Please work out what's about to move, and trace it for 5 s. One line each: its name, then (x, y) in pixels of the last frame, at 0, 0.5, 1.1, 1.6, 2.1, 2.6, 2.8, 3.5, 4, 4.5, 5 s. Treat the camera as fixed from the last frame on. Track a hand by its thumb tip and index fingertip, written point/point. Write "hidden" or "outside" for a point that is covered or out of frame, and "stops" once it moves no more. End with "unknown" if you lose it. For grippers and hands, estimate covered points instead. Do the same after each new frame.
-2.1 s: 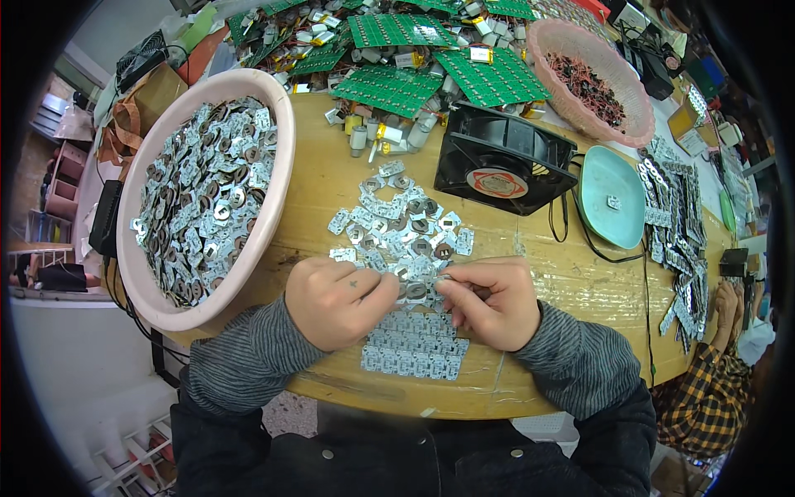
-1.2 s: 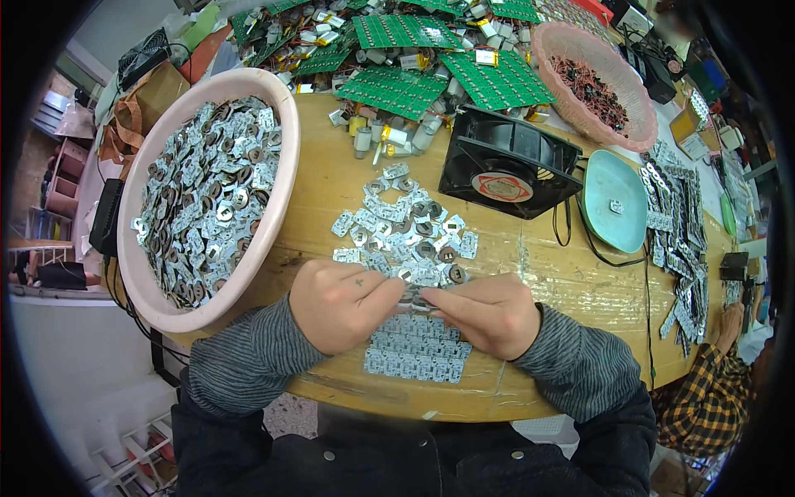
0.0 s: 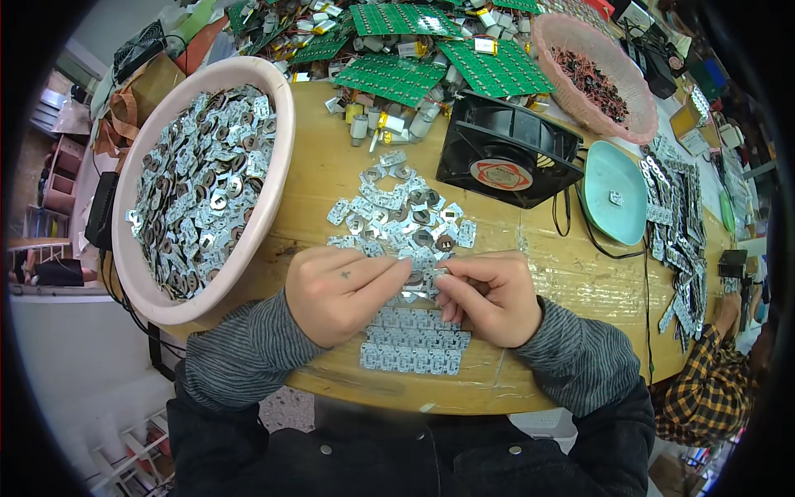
white circuit board strips: (419, 276) (419, 281) (420, 291) (417, 283) (418, 284) (420, 289) (428, 324) (419, 277) (418, 266) (408, 272) (412, 295)
silver coin cell battery: (441, 271) (440, 274) (436, 285) (440, 272) (441, 278) (440, 275) (443, 268) (439, 267) (444, 260) (450, 253) (447, 261)
left hand: (378, 284)/(402, 260) (378, 291)/(400, 271) (379, 303)/(400, 282) (378, 289)/(398, 272) (377, 295)/(395, 270) (382, 310)/(401, 287) (390, 327)/(411, 309) (379, 293)/(399, 269) (370, 283)/(390, 259) (378, 287)/(394, 264) (387, 302)/(397, 282)
right hand: (440, 281)/(432, 284) (439, 285)/(432, 285) (442, 289)/(433, 290) (436, 282)/(434, 281) (437, 287)/(435, 290) (441, 284)/(433, 286) (442, 277)/(434, 280) (441, 276)/(434, 276) (443, 270)/(442, 272) (458, 266)/(452, 253) (444, 306)/(428, 284)

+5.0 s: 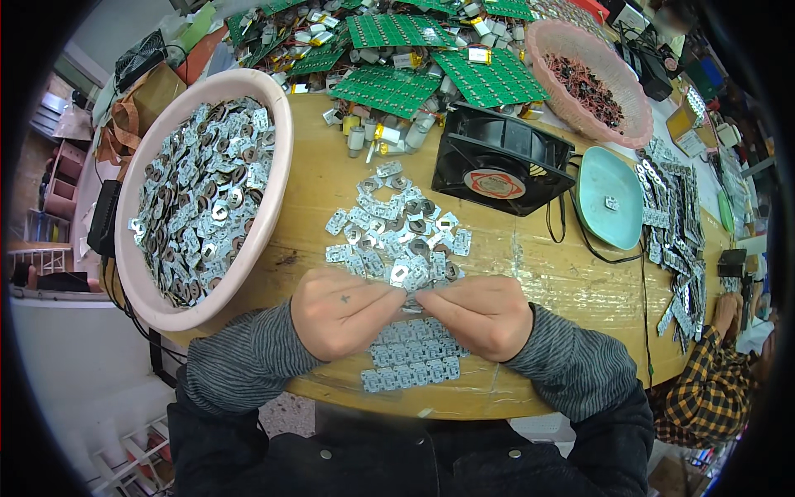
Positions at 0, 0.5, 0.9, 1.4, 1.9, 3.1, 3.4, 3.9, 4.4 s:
silver coin cell battery: (444, 268) (440, 275) (438, 281) (434, 288) (435, 276) hidden hidden hidden (442, 292)
left hand: (386, 309)/(395, 290) (395, 315)/(404, 296) (383, 302)/(406, 283) (379, 305)/(405, 288) (393, 315)/(407, 294) (397, 313)/(409, 298) (399, 316)/(408, 301) (396, 304)/(410, 286) (385, 296)/(398, 280)
right hand: (442, 313)/(425, 292) (442, 302)/(436, 288) (439, 288)/(430, 290) (437, 296)/(430, 298) (440, 283)/(423, 279) (430, 319)/(424, 300) (423, 318)/(422, 299) (440, 304)/(440, 294) (448, 298)/(447, 289)

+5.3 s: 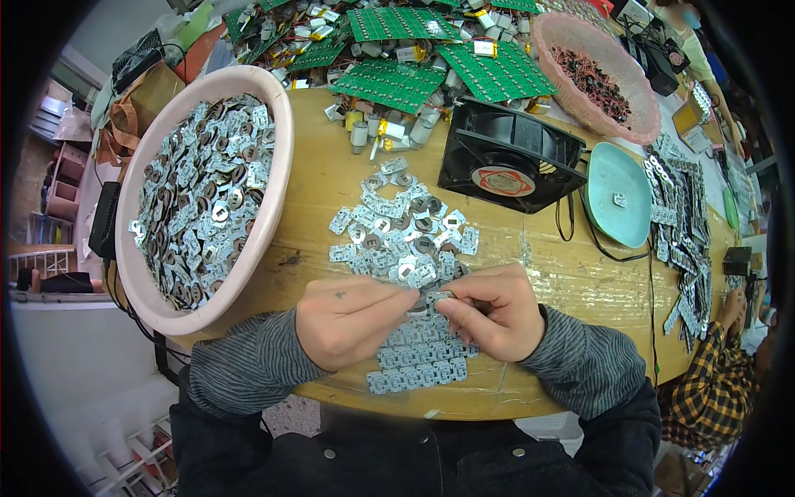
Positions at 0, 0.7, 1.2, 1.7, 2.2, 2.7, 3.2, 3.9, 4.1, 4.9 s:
silver coin cell battery: (445, 294) (443, 284) hidden hidden hidden (446, 293) (447, 289) (446, 278) (454, 276) hidden
left hand: (389, 312)/(412, 290) (394, 312)/(415, 286) (408, 306)/(427, 288) (406, 297)/(417, 278) (410, 304)/(424, 285) (392, 298)/(411, 282) (384, 308)/(412, 295) (388, 300)/(413, 285) (389, 300)/(414, 285) (394, 307)/(416, 289)
right hand: (442, 306)/(441, 307) (446, 291)/(444, 290) (449, 284)/(445, 279) (445, 294)/(436, 280) (439, 312)/(438, 296) (448, 304)/(446, 298) (443, 300)/(439, 305) (448, 292)/(436, 295) (452, 286)/(448, 280) (449, 313)/(444, 303)

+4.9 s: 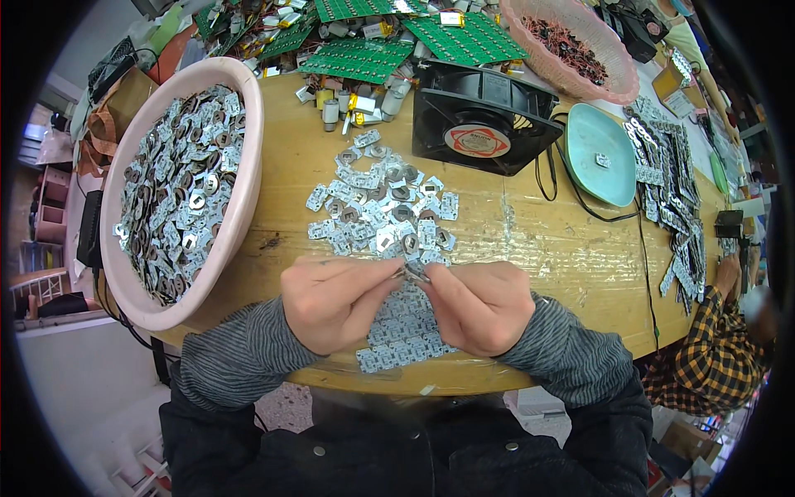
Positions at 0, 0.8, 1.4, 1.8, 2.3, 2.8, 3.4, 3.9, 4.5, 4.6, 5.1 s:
stack of white circuit board strips: (404, 342) (404, 342) (404, 342) (404, 342) (404, 342) (423, 324) (388, 270) (395, 256) (398, 274) (399, 279) (387, 266)
silver coin cell battery: hidden (431, 259) (422, 270) (421, 273) (444, 241) (465, 210) (463, 212) (446, 244) (447, 259) (446, 259) (460, 224)
left hand: (380, 280)/(400, 258) (369, 288)/(398, 265) (378, 274)/(400, 257) (386, 282)/(399, 259) (390, 291)/(409, 262) (413, 355)/(423, 310) (379, 282)/(386, 250) (376, 270)/(372, 245) (358, 279)/(369, 260) (358, 284)/(372, 264) (370, 275)/(368, 256)
right hand: (436, 282)/(429, 270) (427, 272)/(423, 278) (431, 271)/(419, 257) (430, 280)/(414, 264) (416, 296)/(413, 279) (466, 219)/(458, 213) (463, 223)/(455, 220) (446, 255)/(437, 258) (443, 272)/(443, 270) (443, 272)/(442, 269) (458, 234)/(453, 235)

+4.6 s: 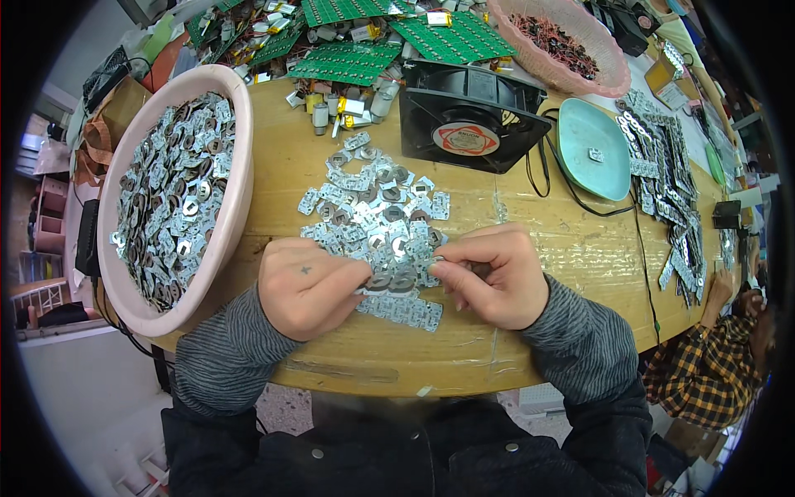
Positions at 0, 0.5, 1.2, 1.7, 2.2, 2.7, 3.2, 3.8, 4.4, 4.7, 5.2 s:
stack of white circuit board strips: (391, 280) (378, 267) (386, 272) (380, 281) (373, 277) (372, 291) (390, 296) (390, 300) (384, 291) (384, 296) (390, 317)
silver coin cell battery: (439, 258) (451, 223) (437, 267) (427, 284) (428, 279) (446, 264) (432, 276) (434, 279) (436, 283) (424, 294) (425, 318)
left hand: (350, 286)/(363, 266) (362, 276)/(359, 258) (376, 284)/(365, 260) (379, 292)/(371, 275) (385, 290)/(367, 274) (386, 300)/(369, 282) (375, 306)/(371, 288) (367, 308)/(369, 294) (385, 298)/(372, 283) (382, 304)/(374, 289) (384, 328)/(378, 309)
right hand: (435, 271)/(434, 268) (450, 233)/(445, 234) (447, 266)/(440, 257) (428, 299)/(422, 280) (430, 293)/(429, 274) (439, 276)/(440, 284) (425, 292)/(428, 301) (427, 274)/(423, 283) (444, 285)/(430, 272) (433, 303)/(419, 286) (435, 320)/(420, 309)

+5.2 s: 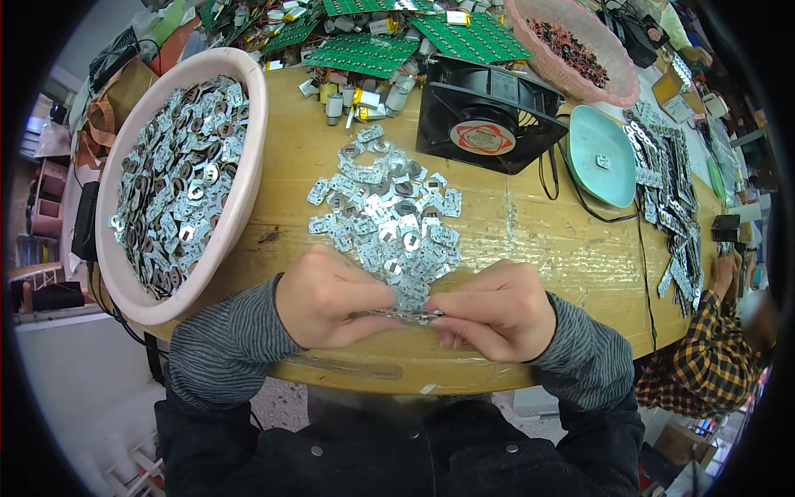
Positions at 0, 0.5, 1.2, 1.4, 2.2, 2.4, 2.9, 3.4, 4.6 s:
stack of white circuit board strips: (397, 313) (395, 299) (391, 285) (396, 287) (405, 314) (382, 281) (376, 271) (375, 281) (385, 292)
silver coin cell battery: (434, 314) (439, 291) (448, 267) (449, 267) (446, 273) (451, 247) (447, 250) (448, 256) (436, 287)
left hand: (390, 324)/(385, 305) (395, 319)/(388, 298) (390, 291)/(385, 271) (382, 291)/(384, 277) (365, 310)/(384, 290) (384, 288)/(382, 271) (391, 286)/(384, 266) (392, 292)/(389, 271) (392, 302)/(394, 279)
right hand: (443, 317)/(429, 305) (443, 307)/(432, 296) (441, 281)/(431, 286) (443, 280)/(433, 287) (444, 280)/(434, 288) (456, 259)/(444, 260) (452, 259)/(449, 255) (454, 269)/(454, 263) (432, 300)/(429, 289)

